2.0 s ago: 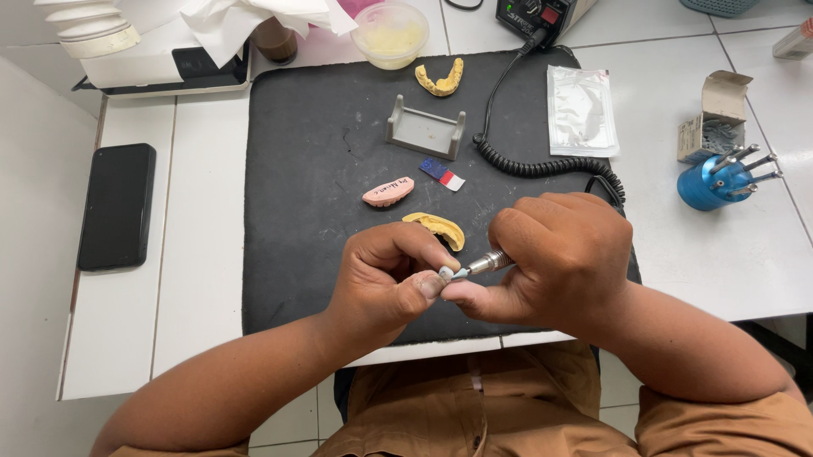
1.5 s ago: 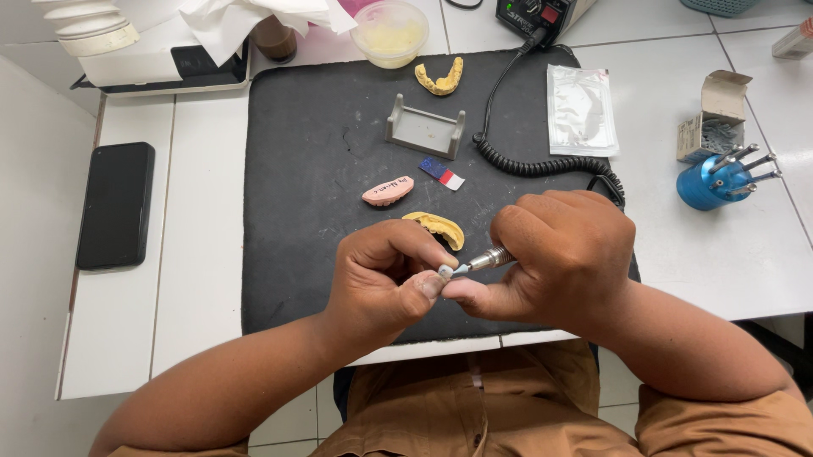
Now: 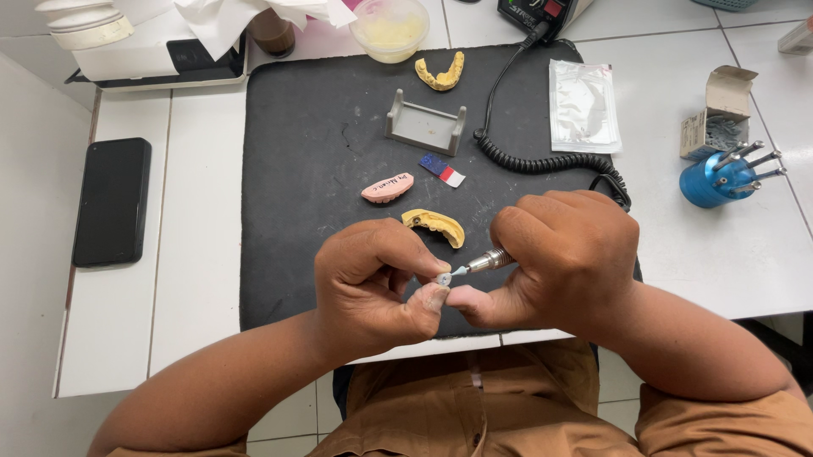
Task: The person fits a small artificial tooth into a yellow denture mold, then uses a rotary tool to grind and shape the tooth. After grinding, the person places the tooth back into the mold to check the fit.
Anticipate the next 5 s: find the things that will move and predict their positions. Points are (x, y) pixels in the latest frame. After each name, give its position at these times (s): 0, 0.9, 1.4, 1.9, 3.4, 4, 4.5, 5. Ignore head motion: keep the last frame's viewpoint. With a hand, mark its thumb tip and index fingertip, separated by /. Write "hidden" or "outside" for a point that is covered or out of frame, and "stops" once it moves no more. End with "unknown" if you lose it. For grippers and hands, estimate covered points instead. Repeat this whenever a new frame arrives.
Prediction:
small artificial tooth: (443, 279) (444, 276) (443, 276) (443, 272) (434, 249) stops
left hand: (442, 288)/(433, 274) (444, 289)/(434, 273) (443, 286)/(433, 269) (442, 283)/(433, 269) (429, 260)/(427, 246) (433, 262)/(427, 251) stops
right hand: (436, 293)/(521, 257) (437, 289)/(522, 256) (437, 286)/(523, 256) (438, 281)/(523, 252) (438, 265)/(522, 258) stops

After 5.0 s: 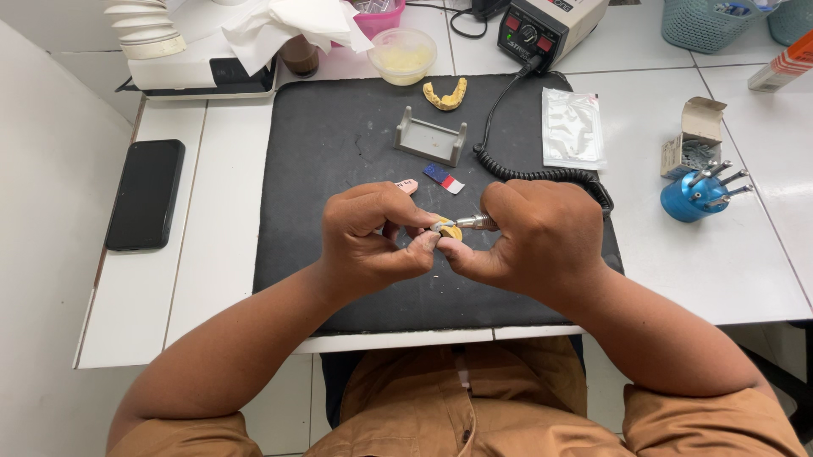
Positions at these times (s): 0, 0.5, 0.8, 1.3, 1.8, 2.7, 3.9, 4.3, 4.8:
small artificial tooth: (436, 227) (437, 227) (436, 232) (437, 234) (436, 236) (437, 236) (448, 237) (445, 217) (447, 207)
rotary tool handpiece with coiled cord: (488, 222) (488, 223) (489, 226) (489, 229) (487, 232) (488, 230) (501, 263) (483, 248) (493, 226)
left hand: (431, 236)/(427, 226) (431, 234)/(425, 225) (432, 245)/(424, 228) (435, 249)/(425, 234) (433, 249)/(425, 231) (438, 251)/(424, 235) (443, 251)/(446, 244) (439, 222)/(444, 217) (435, 203)/(445, 201)
right hand: (438, 237)/(505, 233) (438, 238)/(505, 233) (436, 244)/(503, 234) (434, 249)/(502, 234) (435, 252)/(503, 235) (436, 251)/(503, 233) (455, 243)/(458, 232) (442, 222)/(462, 212) (441, 216)/(458, 195)

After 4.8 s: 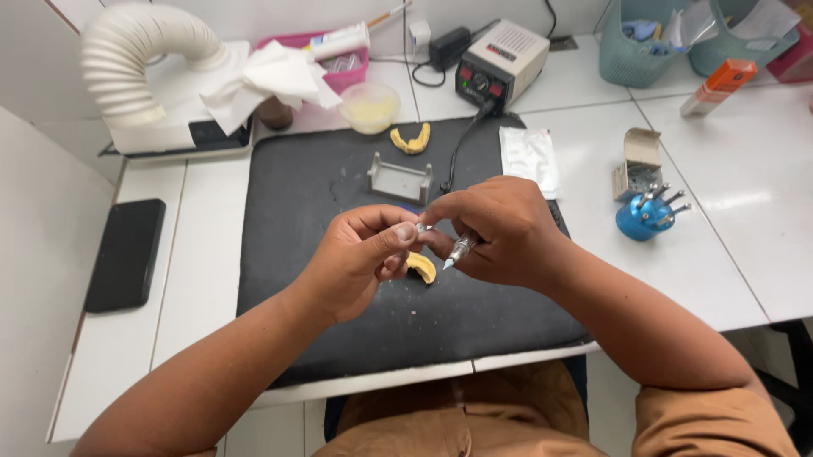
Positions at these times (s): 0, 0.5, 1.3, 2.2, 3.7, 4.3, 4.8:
small artificial tooth: (420, 228) (446, 91) (524, 46) (472, 44) (469, 59) (467, 56) (463, 53)
rotary tool handpiece with coiled cord: (464, 244) (547, 72) (608, 19) outside (518, 32) stops
left hand: (410, 225)/(420, 223) (433, 100)/(444, 96) (513, 55)/(517, 15) (482, 48)/(459, 11) (480, 47)/(456, 34) (477, 39)/(454, 33) (466, 43)/(445, 36)
right hand: (415, 238)/(429, 217) (448, 104)/(460, 76) (526, 75)/(540, 41) (521, 59)/(571, 21) (455, 112)/(528, 39) (453, 107)/(538, 40) (451, 97)/(537, 39)

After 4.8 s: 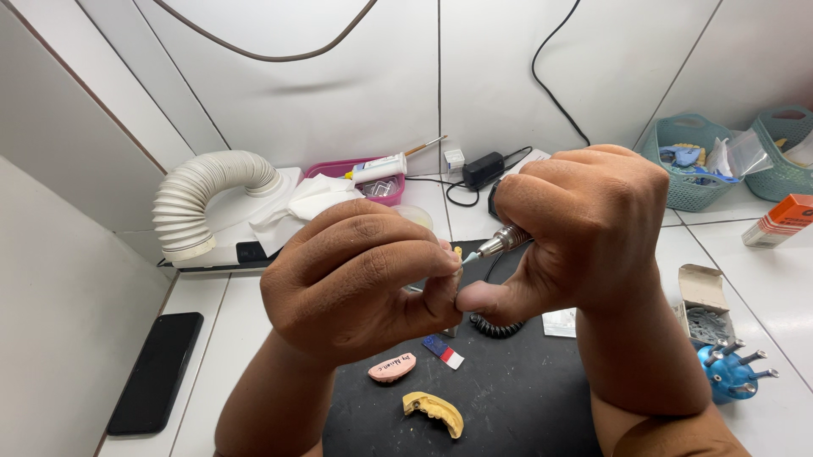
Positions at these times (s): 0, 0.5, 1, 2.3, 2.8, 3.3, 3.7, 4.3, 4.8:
left hand: (462, 255)/(440, 258) (461, 250)/(438, 250) (460, 249)/(437, 250) (459, 246)/(437, 248) (464, 246)/(440, 246) (462, 246)/(438, 249) (462, 245)/(439, 247) (457, 254)/(435, 242) (466, 266)/(450, 239)
right hand: (449, 300)/(538, 228) (440, 276)/(536, 223) (441, 279)/(535, 226) (438, 279)/(539, 228) (438, 277)/(538, 226) (435, 277)/(538, 226) (437, 275)/(538, 227) (442, 282)/(539, 221) (449, 295)/(536, 224)

